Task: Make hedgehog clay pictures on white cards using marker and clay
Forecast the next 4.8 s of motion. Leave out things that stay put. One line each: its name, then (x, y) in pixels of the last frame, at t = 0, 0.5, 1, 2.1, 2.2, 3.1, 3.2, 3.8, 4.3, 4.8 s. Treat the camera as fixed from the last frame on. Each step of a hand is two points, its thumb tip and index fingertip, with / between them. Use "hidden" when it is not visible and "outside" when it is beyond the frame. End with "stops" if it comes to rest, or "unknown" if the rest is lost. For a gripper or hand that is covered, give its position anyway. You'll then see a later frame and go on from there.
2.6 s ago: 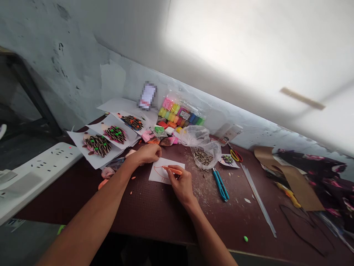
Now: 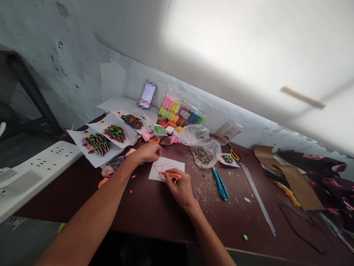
orange marker: (171, 175) (185, 170) (195, 165) hidden hidden hidden hidden (196, 174) stops
left hand: (154, 157)/(159, 157) (155, 157)/(159, 157) (155, 155)/(158, 156) (158, 147)/(161, 149) (158, 147)/(161, 148) (155, 143)/(161, 143) (155, 144)/(161, 143) (157, 142)/(161, 143) (154, 141)/(160, 141) (154, 141)/(160, 142)
right hand: (166, 173)/(162, 175) (179, 167)/(175, 164) (193, 175)/(190, 169) (183, 157)/(178, 152) (184, 156)/(179, 151) (183, 157)/(179, 157) (184, 157)/(180, 157) (180, 160)/(175, 158) (181, 157)/(178, 160) (181, 158)/(177, 161)

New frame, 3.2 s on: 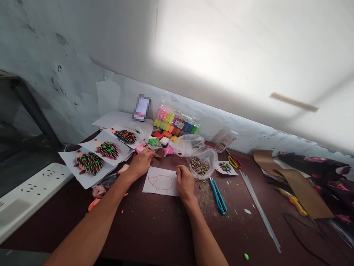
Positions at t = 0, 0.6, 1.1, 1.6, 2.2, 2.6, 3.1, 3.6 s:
left hand: (150, 157)/(156, 155) (151, 155)/(155, 155) (148, 154)/(154, 153) (148, 154)/(155, 154) (149, 156)/(154, 155) (149, 157)/(155, 156) (146, 151)/(152, 147) (149, 155)/(155, 150)
right hand: (179, 169)/(174, 168) (174, 172)/(169, 171) (175, 169)/(172, 173) (175, 170)/(172, 174) (175, 170)/(171, 173) (174, 169)/(171, 168) (172, 158)/(168, 161) (172, 160)/(171, 152)

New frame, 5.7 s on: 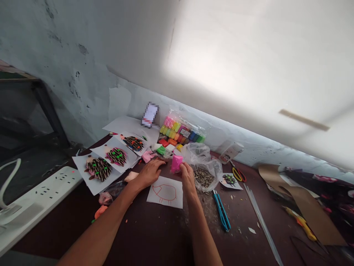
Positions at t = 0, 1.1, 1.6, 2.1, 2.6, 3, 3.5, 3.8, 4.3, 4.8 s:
bright pink clay packet: (176, 163) (167, 171) (166, 168) (165, 169) (166, 168) (174, 159) stops
white clay packet: (170, 148) (170, 148) (170, 148) (170, 148) (170, 148) (170, 148) (170, 148) (170, 147) (170, 147) (169, 165)
left hand: (158, 170)/(166, 163) (168, 163)/(168, 161) (168, 162)/(166, 159) (169, 165)/(164, 162) (167, 163)/(165, 159) (162, 161)/(162, 156) (161, 159)/(161, 154) (160, 160)/(161, 154) (164, 160)/(161, 150) (171, 170)/(172, 161)
right hand: (180, 163)/(174, 164) (169, 167)/(167, 171) (171, 172)/(168, 172) (170, 171)/(168, 175) (171, 169)/(171, 174) (180, 169)/(179, 163) (158, 150)/(156, 145) (158, 148)/(154, 141) (167, 147)/(172, 144) (177, 165)/(172, 167)

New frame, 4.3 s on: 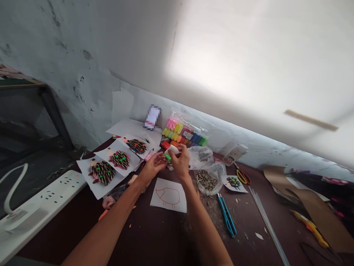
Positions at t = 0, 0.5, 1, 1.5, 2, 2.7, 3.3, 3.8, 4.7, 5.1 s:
orange marker: (198, 197) (198, 197) hidden hidden hidden (182, 184) (172, 196) (172, 196) (168, 197) (167, 198)
white clay packet: (173, 150) (172, 169) (171, 171) (162, 163) (162, 165) stops
left hand: (167, 164)/(164, 153) (174, 173)/(175, 164) (173, 168)/(171, 167) (162, 165)/(163, 157) (159, 166)/(162, 161) (159, 174)/(162, 174) (157, 181)/(160, 181) stops
right hand: (170, 150)/(175, 146) (180, 168)/(175, 170) (180, 170)/(179, 177) (189, 176)/(186, 180) (199, 191)/(198, 192) (173, 184)/(171, 186) (167, 191)/(166, 196) (168, 192)/(166, 197) (163, 194)/(161, 196) (163, 194)/(160, 198)

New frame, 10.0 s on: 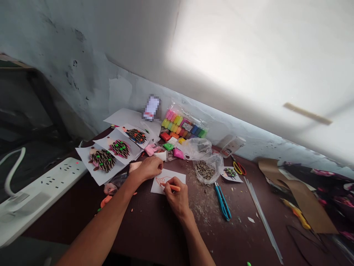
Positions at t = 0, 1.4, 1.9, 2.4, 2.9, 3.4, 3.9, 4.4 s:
orange marker: (171, 187) (174, 183) (177, 182) (175, 182) (175, 183) (176, 185) stops

